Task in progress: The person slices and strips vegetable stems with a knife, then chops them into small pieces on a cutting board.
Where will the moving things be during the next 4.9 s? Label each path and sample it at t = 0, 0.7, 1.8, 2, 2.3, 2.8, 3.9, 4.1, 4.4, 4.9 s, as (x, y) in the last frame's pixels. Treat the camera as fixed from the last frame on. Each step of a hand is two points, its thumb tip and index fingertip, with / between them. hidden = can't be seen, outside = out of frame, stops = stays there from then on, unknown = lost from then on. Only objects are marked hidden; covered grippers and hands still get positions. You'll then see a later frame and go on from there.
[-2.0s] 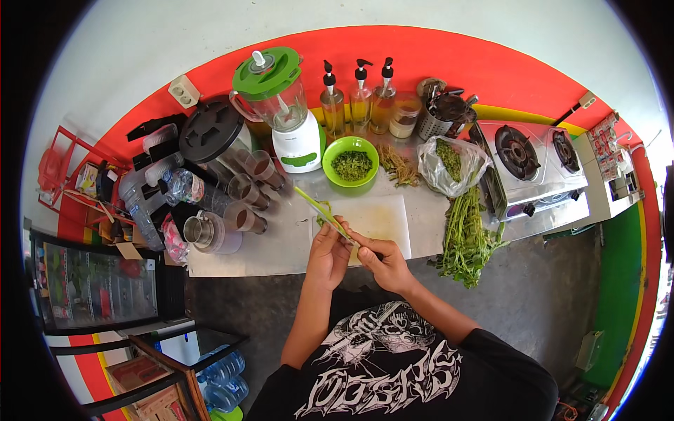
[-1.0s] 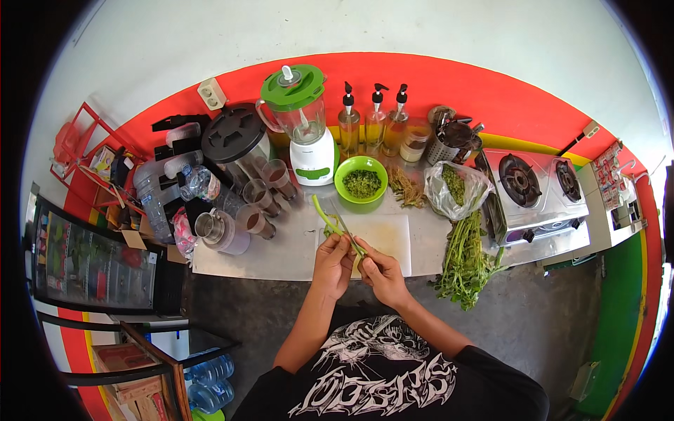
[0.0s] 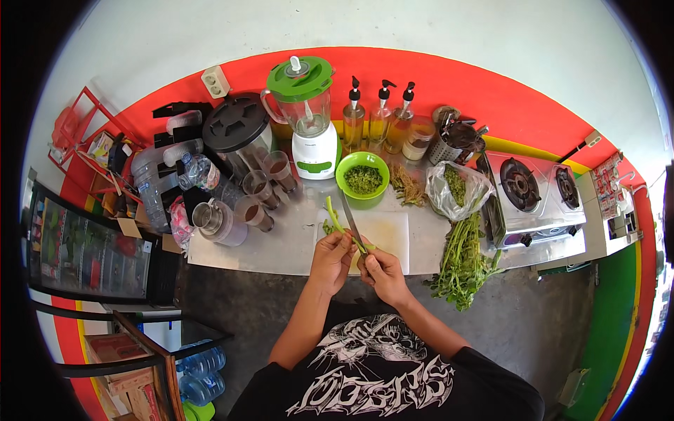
kitchen knife: (352, 224) (348, 227) (347, 226) (344, 229) (344, 225) (346, 224) (339, 221) (339, 229) (345, 235) (344, 234)
green vegetable stem: (341, 228) (342, 229) (354, 246) (348, 241) (357, 250) (357, 252) (358, 247) (362, 247) (364, 252) (353, 248)
left hand: (346, 235)/(351, 236) (339, 232)/(345, 230) (340, 232)/(344, 229) (334, 233)/(338, 230) (343, 235)/(348, 234) (335, 235)/(341, 235) (336, 234)/(347, 232) (342, 238)/(356, 243) (366, 255)/(366, 259) (353, 252)/(358, 257)

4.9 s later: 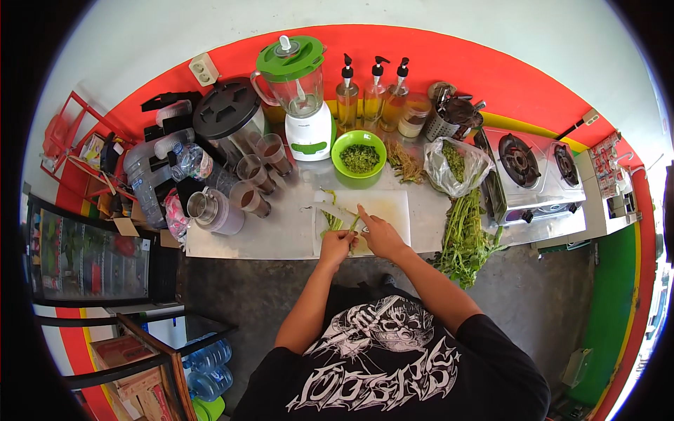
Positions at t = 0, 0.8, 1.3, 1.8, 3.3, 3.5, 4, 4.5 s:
kitchen knife: (343, 215) (359, 210) (390, 224) (385, 224) (377, 222) stops
green vegetable stem: (353, 228) (320, 226) (362, 227) (371, 225) stops
left hand: (353, 233)/(358, 237) (325, 228)/(323, 222) (359, 236)/(358, 227) (373, 230)/(376, 224) stops
right hand: (364, 235)/(360, 205) (375, 233)/(379, 212) (392, 246)/(397, 234) (390, 250)/(397, 248) (384, 250)/(388, 244) stops

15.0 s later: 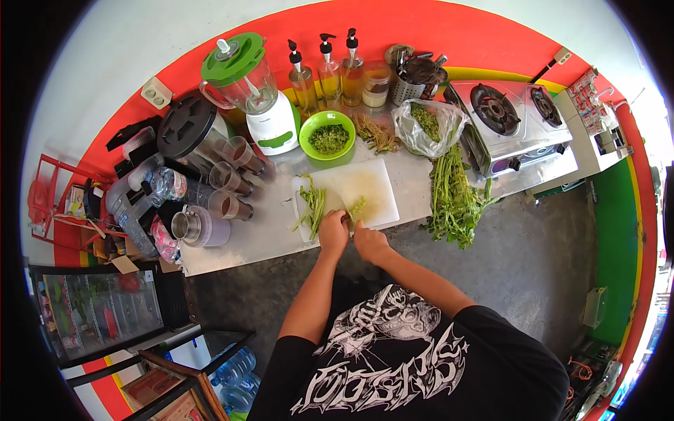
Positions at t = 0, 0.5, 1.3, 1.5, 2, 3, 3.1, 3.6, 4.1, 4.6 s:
kitchen knife: (347, 208) (347, 206) (345, 204) (353, 198) (362, 191) (357, 201) stops
left hand: (346, 220)/(346, 218) (345, 221)/(347, 219) (347, 221)/(347, 219) (347, 220)/(346, 219) (356, 211)/(357, 208) (355, 213)/(356, 211) stops
right hand: (361, 241)/(364, 232) (361, 239)/(363, 229) (356, 230)/(360, 224) (365, 228)/(370, 222) (370, 223)/(379, 219) (367, 231)/(371, 223) stops

